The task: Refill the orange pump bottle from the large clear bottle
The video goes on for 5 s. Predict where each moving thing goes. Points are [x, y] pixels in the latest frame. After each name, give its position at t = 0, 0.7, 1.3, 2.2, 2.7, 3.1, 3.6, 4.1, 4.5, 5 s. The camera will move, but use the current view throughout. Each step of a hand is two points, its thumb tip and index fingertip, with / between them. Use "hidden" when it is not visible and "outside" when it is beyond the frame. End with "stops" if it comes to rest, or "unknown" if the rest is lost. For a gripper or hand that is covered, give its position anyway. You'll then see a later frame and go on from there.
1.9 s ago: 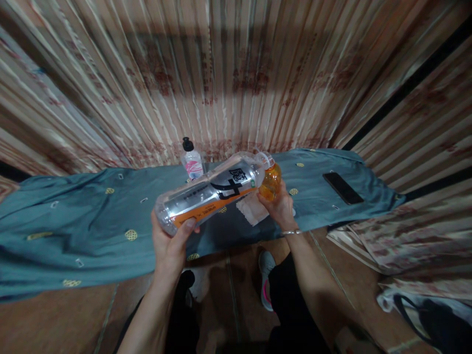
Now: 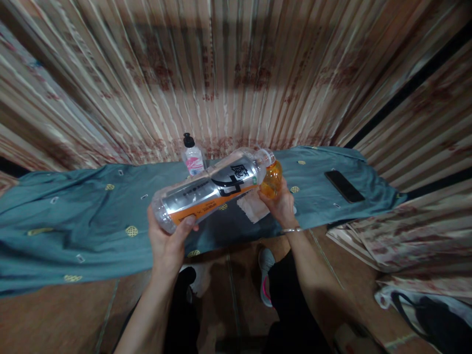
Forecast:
large clear bottle with silver and orange label: [210, 190] [209, 189] [210, 190] [217, 191] [222, 188] [220, 188] [221, 188] [223, 190] [222, 190] [223, 196]
left hand: [197, 212]/[173, 194] [195, 212]/[171, 194] [195, 213]/[172, 196] [201, 213]/[187, 197] [208, 208]/[191, 194] [206, 210]/[188, 196] [205, 208]/[190, 193] [204, 215]/[180, 193] [208, 217]/[181, 191] [204, 220]/[188, 199]

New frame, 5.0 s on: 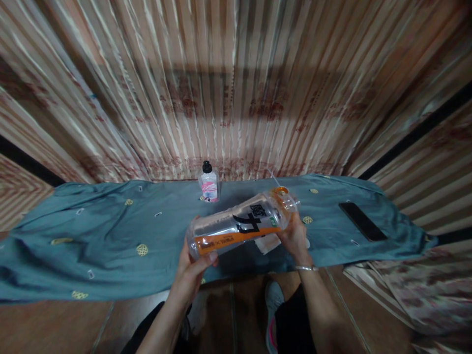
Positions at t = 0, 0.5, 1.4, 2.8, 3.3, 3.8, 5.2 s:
large clear bottle with silver and orange label: [237, 223] [233, 222] [227, 220] hidden [223, 220] hidden [221, 221]

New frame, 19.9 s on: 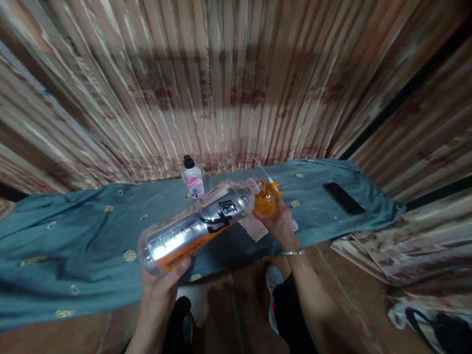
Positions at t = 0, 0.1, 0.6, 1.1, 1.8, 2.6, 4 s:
left hand: [192, 251]/[167, 225] [192, 251]/[167, 224] [191, 253]/[162, 225] [191, 253]/[163, 225] [191, 254]/[162, 226] [192, 254]/[162, 224] [196, 259]/[162, 232]

